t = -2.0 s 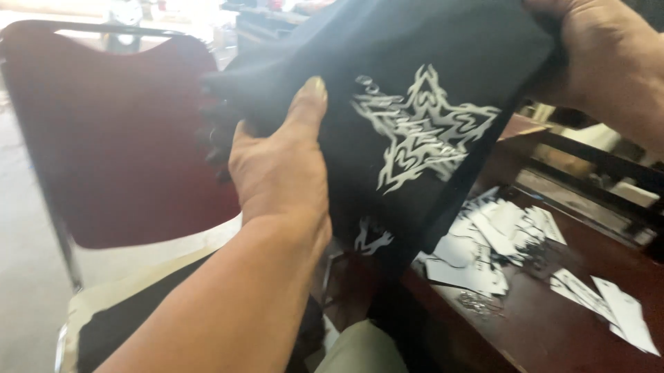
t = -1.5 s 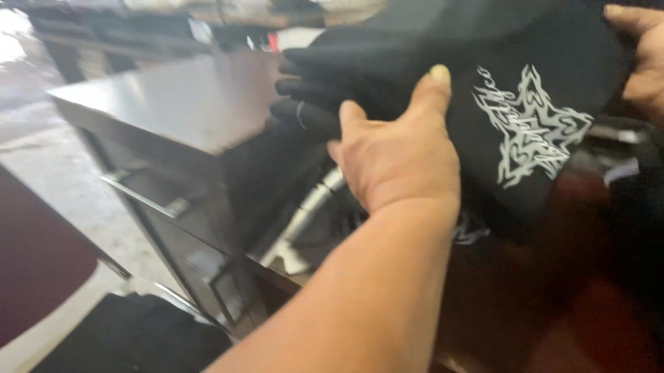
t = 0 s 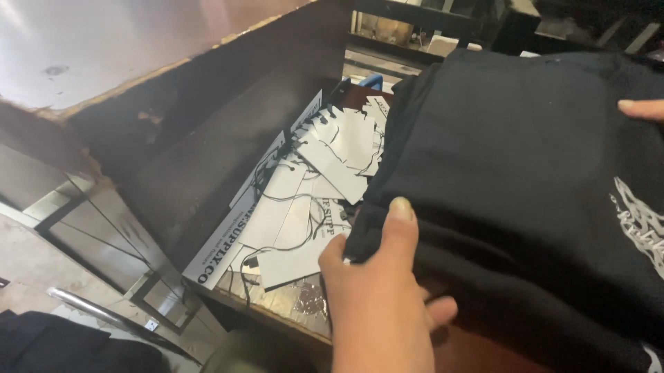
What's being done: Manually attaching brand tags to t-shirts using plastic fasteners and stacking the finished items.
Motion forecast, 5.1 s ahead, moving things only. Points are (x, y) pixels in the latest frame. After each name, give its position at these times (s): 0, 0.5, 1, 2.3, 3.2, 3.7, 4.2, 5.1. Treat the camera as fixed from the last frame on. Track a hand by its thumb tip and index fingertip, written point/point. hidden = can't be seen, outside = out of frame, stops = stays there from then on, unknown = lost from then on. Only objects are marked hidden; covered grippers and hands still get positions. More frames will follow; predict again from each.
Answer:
stack of folded black t-shirts: (524, 202) (537, 188) (630, 339) (512, 348) stops
left hand: (464, 204)/(405, 202) (451, 231)/(418, 225) (518, 274)/(518, 274) (541, 284)/(517, 270) (481, 272)/(456, 269) (466, 268)/(455, 279) (422, 255)/(406, 253) (417, 234)/(419, 236)

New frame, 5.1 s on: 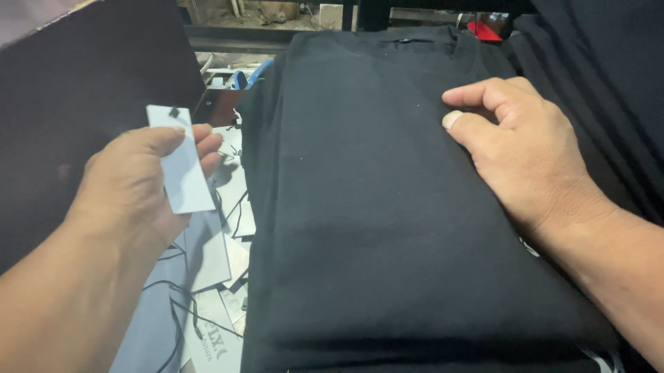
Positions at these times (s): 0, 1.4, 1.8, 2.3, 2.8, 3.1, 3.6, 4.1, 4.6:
white brand tag with black string: (182, 161) (208, 68) (329, 121) (329, 125) (324, 124) (323, 124) (330, 118) (326, 120) (325, 121)
left hand: (181, 141)/(196, 133) (125, 17)/outside (321, 95)/(325, 76) (460, 94)/(461, 81) (435, 79)/(428, 89) (417, 83)/(418, 95) (441, 83)/(464, 79) (443, 79)/(437, 91) (437, 82)/(436, 87)
right hand: (455, 119)/(442, 105) (352, 40)/(331, 65) (483, 70)/(463, 79) (470, 74)/(453, 93) (453, 78)/(440, 105) (463, 74)/(441, 97) (462, 86)/(505, 104) (453, 82)/(489, 104) (441, 92)/(426, 87)

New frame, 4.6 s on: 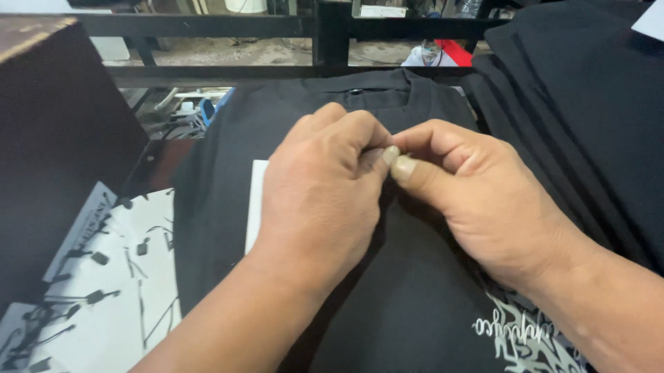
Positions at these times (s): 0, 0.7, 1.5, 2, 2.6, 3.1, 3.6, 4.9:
white brand tag with black string: (256, 205) (260, 220) (263, 238) (270, 269) (270, 260) (272, 267) (269, 276) (269, 271)
left hand: (382, 155)/(381, 161) (359, 127)/(362, 150) (363, 136)/(375, 138) (357, 99)/(358, 110) (333, 75)/(336, 79) (318, 92)/(331, 90) (327, 94)/(330, 99) (343, 90)/(341, 104)
right hand: (389, 163)/(373, 155) (393, 167)/(378, 156) (380, 132)/(382, 152) (374, 89)/(380, 92) (368, 89)/(364, 73) (352, 89)/(356, 95) (363, 91)/(351, 98) (340, 96)/(334, 88)

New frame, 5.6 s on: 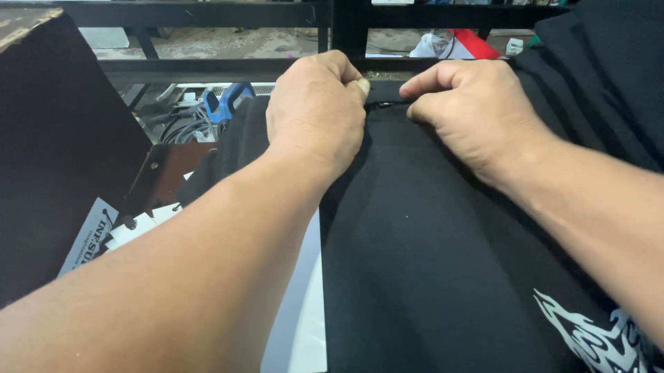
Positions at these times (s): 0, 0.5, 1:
left hand: (358, 82)/(363, 98) (359, 90)/(361, 105) (373, 98)/(373, 112)
right hand: (413, 115)/(400, 100) (398, 106)/(395, 126) (413, 91)/(415, 101)

